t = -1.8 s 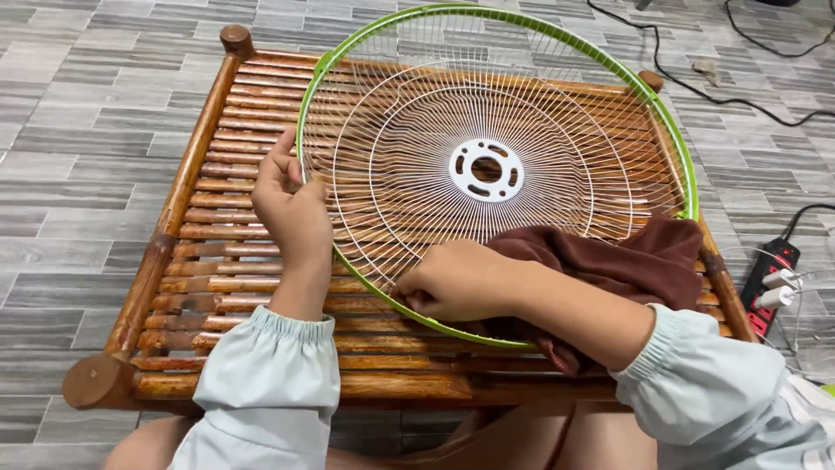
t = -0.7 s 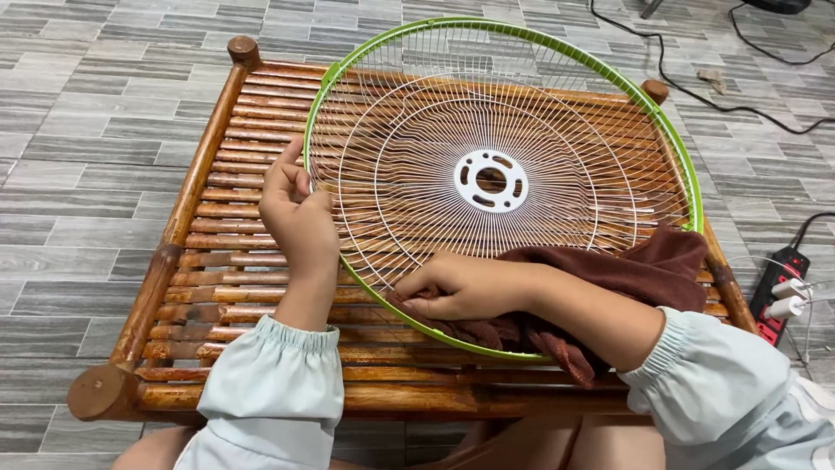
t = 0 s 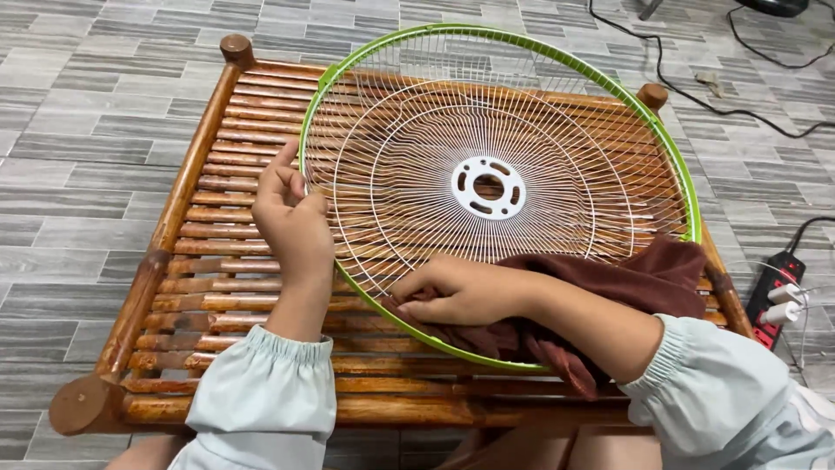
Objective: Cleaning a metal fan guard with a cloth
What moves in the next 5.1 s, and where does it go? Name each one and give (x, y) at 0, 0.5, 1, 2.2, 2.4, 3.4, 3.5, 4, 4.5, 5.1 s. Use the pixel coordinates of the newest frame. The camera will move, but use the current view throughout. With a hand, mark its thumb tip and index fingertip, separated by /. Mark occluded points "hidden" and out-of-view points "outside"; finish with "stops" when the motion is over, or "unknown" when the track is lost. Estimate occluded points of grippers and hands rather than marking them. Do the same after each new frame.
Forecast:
dark brown cloth: (600, 287) (603, 279) (594, 276) (595, 266) (598, 261) (594, 262) (595, 265) (600, 269) stops
right hand: (409, 310)/(398, 323) (435, 278)/(439, 280) (414, 303)/(417, 299) (417, 300)/(414, 288) (431, 272)/(427, 261) (427, 311)/(414, 301) (422, 317)/(410, 308) (424, 317)/(412, 316) (417, 317)/(408, 316) (411, 316)/(401, 317)

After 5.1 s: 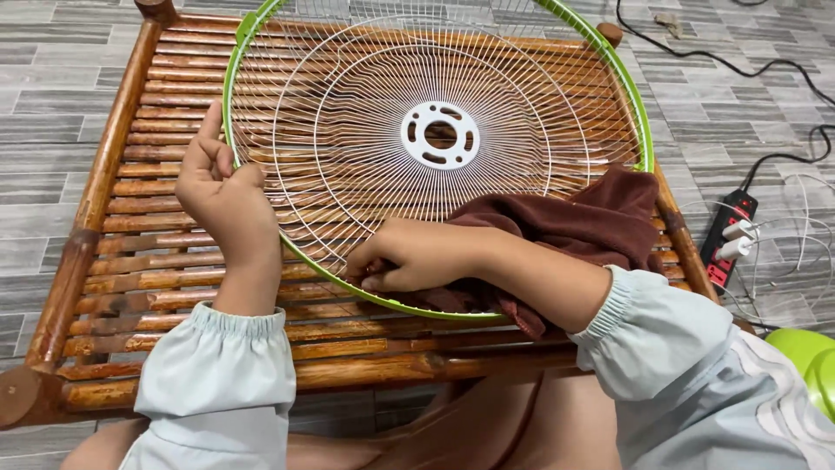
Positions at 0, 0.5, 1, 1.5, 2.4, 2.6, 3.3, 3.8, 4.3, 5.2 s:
left hand: (258, 177)/(224, 182) (261, 180)/(226, 183) (260, 181)/(226, 181) (258, 182)/(226, 180) (259, 182)/(230, 178) (258, 182)/(232, 178) (261, 187)/(234, 184) (260, 183)/(235, 181) (265, 174)/(236, 178) (299, 229)/(223, 143)
right hand: (365, 289)/(356, 290) (370, 288)/(357, 286) (370, 285)/(355, 285) (386, 253)/(379, 247) (399, 234)/(387, 223) (391, 247)/(381, 241) (384, 278)/(371, 268) (375, 285)/(363, 282) (365, 270)/(374, 278) (370, 286)/(366, 293)

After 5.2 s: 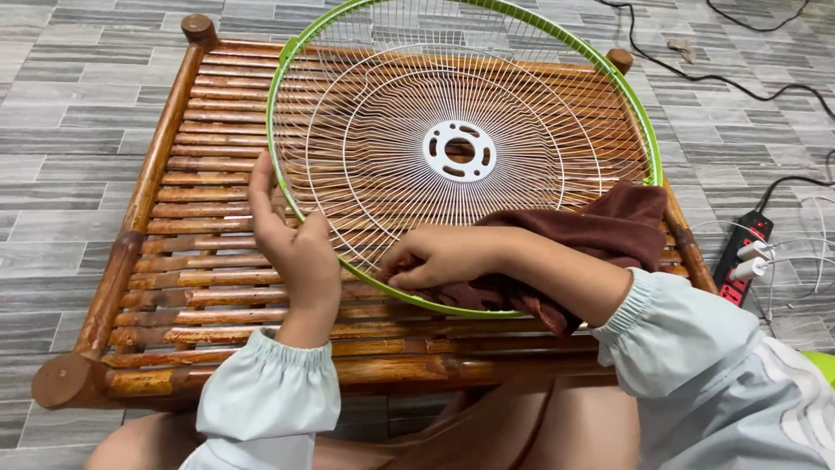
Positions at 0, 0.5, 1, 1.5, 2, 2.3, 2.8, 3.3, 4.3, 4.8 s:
left hand: (328, 229)/(266, 148) (320, 219)/(316, 200) (320, 217)/(315, 209) (327, 222)/(317, 215) (335, 227)/(316, 218) (330, 227)/(310, 221) (327, 225)/(306, 220) stops
right hand: (391, 284)/(386, 291) (392, 288)/(385, 291) (388, 279)/(386, 289) (404, 291)/(388, 284) (416, 250)/(407, 248) (402, 285)/(392, 273) (412, 260)/(407, 252) (425, 245)/(420, 235) (399, 289)/(404, 295) (392, 290)/(390, 296)

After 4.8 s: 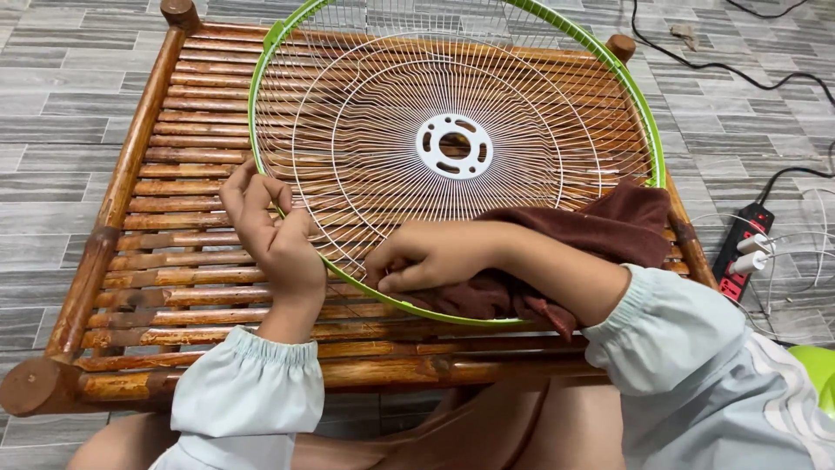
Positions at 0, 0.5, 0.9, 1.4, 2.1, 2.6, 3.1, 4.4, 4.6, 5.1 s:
dark brown cloth: (571, 238) (569, 237) (566, 239) (569, 216) (574, 222) (578, 218) (544, 276) (545, 228) stops
left hand: (308, 221)/(286, 216) (311, 219)/(286, 216) (309, 219)/(285, 217) (311, 219)/(286, 218) (311, 218)/(288, 217) (311, 218)/(290, 217) (293, 191)/(261, 166) (287, 177)/(255, 164) stops
right hand: (382, 290)/(379, 296) (380, 291)/(382, 294) (373, 290)/(373, 294) (404, 242)/(402, 233) (408, 247)/(403, 243) (424, 233)/(413, 226) (424, 249)/(398, 235) (355, 266)/(343, 266) (339, 243)/(331, 246) (345, 251)/(338, 255)

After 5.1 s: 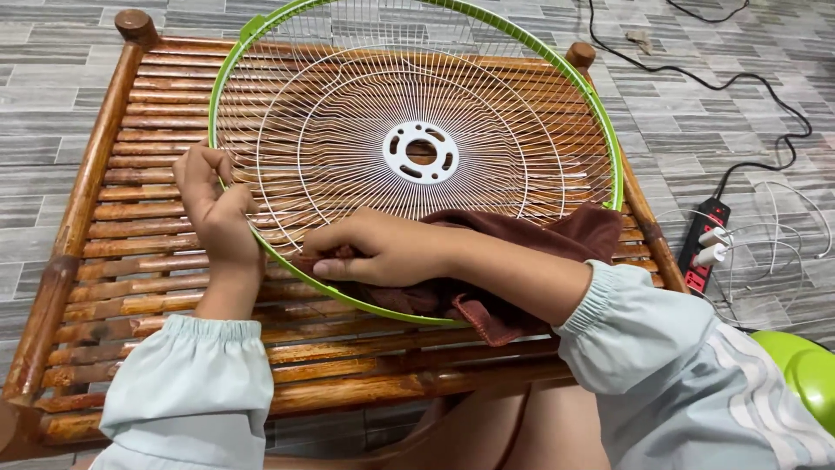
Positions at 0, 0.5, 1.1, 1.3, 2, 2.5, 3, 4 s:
dark brown cloth: (515, 239) (521, 242) (499, 301) (538, 230) (561, 236) (525, 226) (514, 229) (517, 226)
left hand: (255, 201)/(224, 187) (258, 204)/(227, 189) (447, 296)/(437, 249) (580, 289)/(633, 265) (453, 290)/(510, 234) (248, 164)/(207, 139) (256, 179)/(220, 118) (241, 184)/(204, 120)
right hand: (318, 271)/(311, 274) (328, 278)/(318, 278) (343, 282)/(323, 288) (344, 284)/(327, 288) (352, 282)/(343, 279) (336, 285)/(327, 282) (328, 291)/(326, 293) (339, 290)/(326, 292)

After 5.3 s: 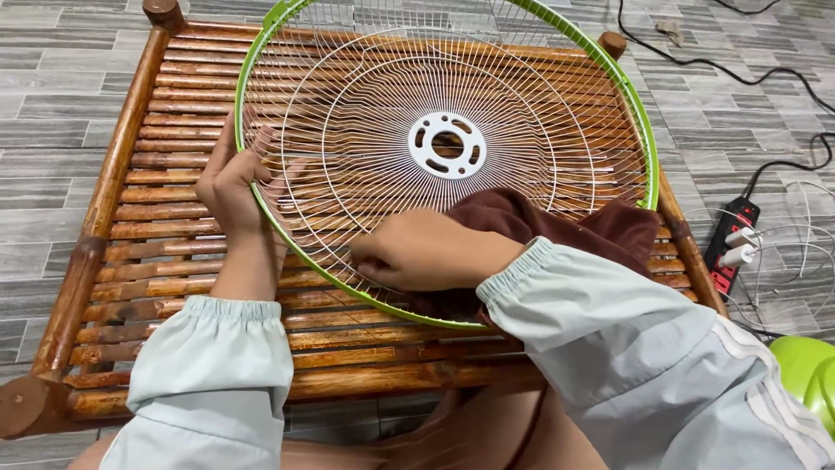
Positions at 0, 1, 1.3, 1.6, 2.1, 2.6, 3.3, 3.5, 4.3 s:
right hand: (365, 269)/(374, 260) (352, 272)/(361, 289) (361, 281)/(364, 290) (370, 276)/(357, 296) (375, 296)/(377, 301) (411, 230)/(413, 228) (415, 220)/(416, 218) (399, 250)/(408, 243) (377, 292)/(382, 311)

